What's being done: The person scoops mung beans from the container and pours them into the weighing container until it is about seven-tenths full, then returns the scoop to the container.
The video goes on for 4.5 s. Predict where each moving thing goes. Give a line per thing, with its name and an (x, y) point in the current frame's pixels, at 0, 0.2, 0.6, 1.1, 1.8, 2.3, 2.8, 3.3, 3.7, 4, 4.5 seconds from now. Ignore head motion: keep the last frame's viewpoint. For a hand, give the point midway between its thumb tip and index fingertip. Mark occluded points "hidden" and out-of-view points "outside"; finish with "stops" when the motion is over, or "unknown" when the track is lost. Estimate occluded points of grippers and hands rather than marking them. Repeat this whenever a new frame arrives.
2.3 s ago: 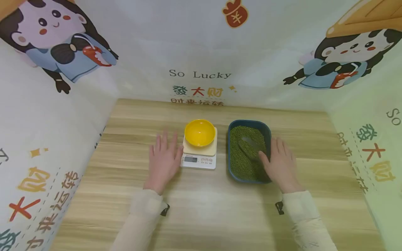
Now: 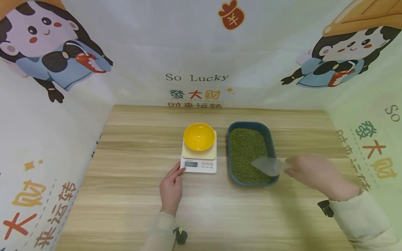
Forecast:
translucent plastic scoop: (269, 166) (263, 169) (253, 163) (244, 151) (241, 146) (241, 143) (241, 141) (242, 138) stops
right hand: (273, 166) (263, 169) (252, 164) (245, 158) (242, 153) (243, 152) (243, 152) stops

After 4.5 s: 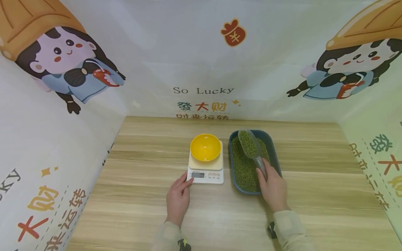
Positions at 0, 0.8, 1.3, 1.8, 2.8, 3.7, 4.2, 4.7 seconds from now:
translucent plastic scoop: (250, 147) (249, 148) (249, 148) (249, 148) (247, 149) (244, 152) stops

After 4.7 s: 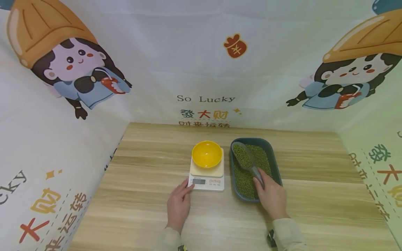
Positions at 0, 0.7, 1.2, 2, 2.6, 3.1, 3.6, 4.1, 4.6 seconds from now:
translucent plastic scoop: (245, 158) (245, 158) (244, 158) (237, 160) (228, 156) (224, 153) stops
right hand: (247, 170) (248, 170) (248, 170) (244, 169) (235, 160) (231, 154) stops

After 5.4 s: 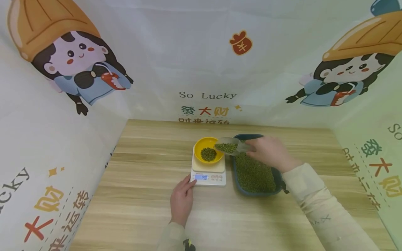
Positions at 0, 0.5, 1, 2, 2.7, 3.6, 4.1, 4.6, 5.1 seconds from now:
translucent plastic scoop: (231, 146) (230, 147) (229, 148) (226, 146) (225, 147) (265, 180) (255, 182) (254, 179) (248, 171)
right hand: (238, 147) (236, 148) (235, 149) (231, 147) (232, 151) (266, 172) (260, 176) (256, 176) (250, 172)

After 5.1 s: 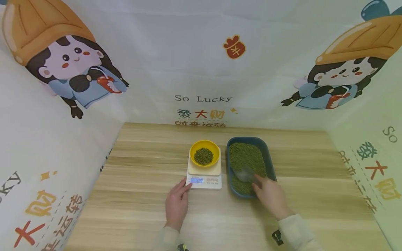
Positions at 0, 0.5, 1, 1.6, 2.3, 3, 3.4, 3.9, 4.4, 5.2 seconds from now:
translucent plastic scoop: (244, 174) (243, 171) (242, 167) stops

